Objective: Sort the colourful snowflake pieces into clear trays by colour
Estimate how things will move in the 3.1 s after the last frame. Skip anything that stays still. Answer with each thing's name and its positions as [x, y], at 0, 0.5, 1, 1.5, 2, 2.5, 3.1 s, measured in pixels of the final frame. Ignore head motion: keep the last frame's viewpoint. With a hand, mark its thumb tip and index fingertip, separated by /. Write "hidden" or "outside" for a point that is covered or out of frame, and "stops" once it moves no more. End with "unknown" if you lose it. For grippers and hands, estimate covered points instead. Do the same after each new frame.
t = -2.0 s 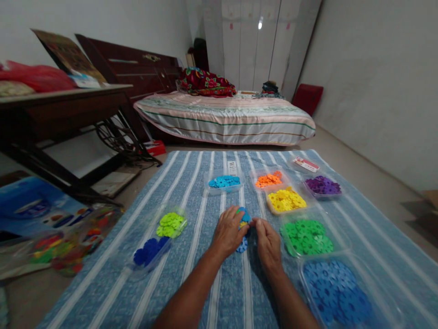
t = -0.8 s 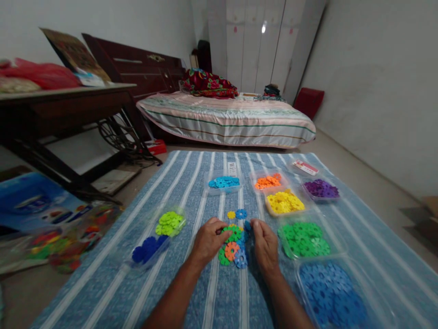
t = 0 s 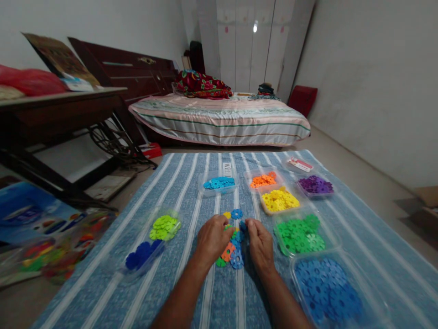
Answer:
large green snowflake piece: [220, 260] [220, 260] [220, 260] [220, 260] [224, 263] [215, 259] [268, 223]
left hand: [232, 227]/[231, 228] [226, 227]/[224, 238] [260, 224]/[260, 218] [219, 254]/[217, 257] [220, 263]/[216, 262] [216, 259]/[209, 259] [238, 226]/[238, 224]

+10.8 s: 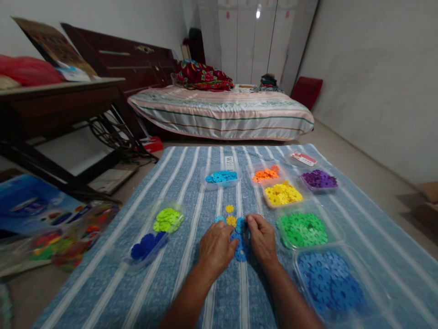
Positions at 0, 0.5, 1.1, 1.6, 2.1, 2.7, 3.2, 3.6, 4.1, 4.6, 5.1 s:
large light blue snowflake piece: [236, 238] [238, 241] [222, 177] hidden hidden hidden hidden hidden hidden hidden hidden
left hand: [234, 240]/[234, 237] [236, 243]/[233, 244] [220, 183]/[217, 184] [220, 208]/[221, 206] [233, 215]/[236, 208] [229, 214]/[235, 209] [229, 213]/[235, 210] [229, 213]/[236, 210] [229, 213]/[236, 210] [226, 222]/[234, 215] [229, 224]/[234, 215]

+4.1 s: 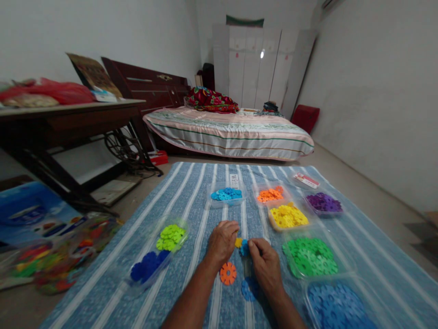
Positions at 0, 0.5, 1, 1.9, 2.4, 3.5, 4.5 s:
small yellow snowflake piece: hidden [237, 244] hidden hidden hidden hidden [233, 232]
left hand: [235, 232]/[242, 230] [232, 242]/[240, 235] [235, 245]/[241, 235] [236, 236]/[241, 234] [236, 236]/[241, 234] [236, 235]/[241, 234] [227, 228]/[231, 229]

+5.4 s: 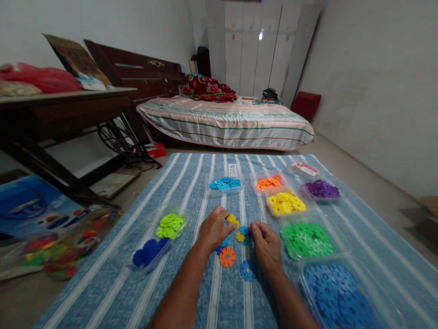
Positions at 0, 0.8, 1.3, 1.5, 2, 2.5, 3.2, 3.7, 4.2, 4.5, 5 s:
small yellow snowflake piece: [236, 224] [236, 223] [239, 208] hidden hidden hidden hidden hidden hidden hidden hidden
small yellow snowflake piece: [231, 218] [233, 219] [237, 207] hidden hidden hidden hidden hidden hidden hidden hidden
large light blue snowflake piece: [224, 241] [224, 241] [224, 241] [224, 241] [224, 241] [224, 241] [224, 241] [226, 241] [226, 243] [226, 232] hidden
large light blue snowflake piece: [244, 232] [245, 231] [246, 231] [246, 231] [246, 230] [242, 225] [228, 179] hidden hidden hidden hidden
left hand: [234, 225]/[232, 219] [236, 225]/[234, 226] [242, 210]/[236, 217] [272, 194]/[270, 198] [243, 227]/[241, 228] [241, 223]/[239, 227] [230, 200]/[227, 201] [222, 244]/[221, 239] [226, 236]/[221, 231] [226, 224]/[221, 220] [226, 199]/[223, 199]

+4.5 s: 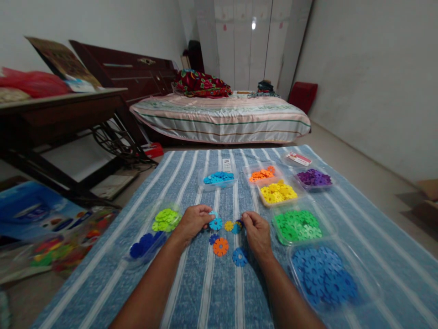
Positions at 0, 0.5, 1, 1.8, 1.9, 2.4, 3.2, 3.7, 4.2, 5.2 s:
small yellow snowflake piece: [229, 226] [229, 226] [229, 226] [232, 215] [236, 208] hidden hidden hidden hidden hidden
left hand: [217, 216]/[213, 213] [217, 193]/[215, 193] [228, 230]/[228, 227] [233, 213]/[231, 216] [237, 207]/[237, 208] [236, 217]/[236, 219] [229, 225]/[228, 222] [236, 227]/[231, 229] [249, 196]/[246, 194] [211, 245]/[215, 243]

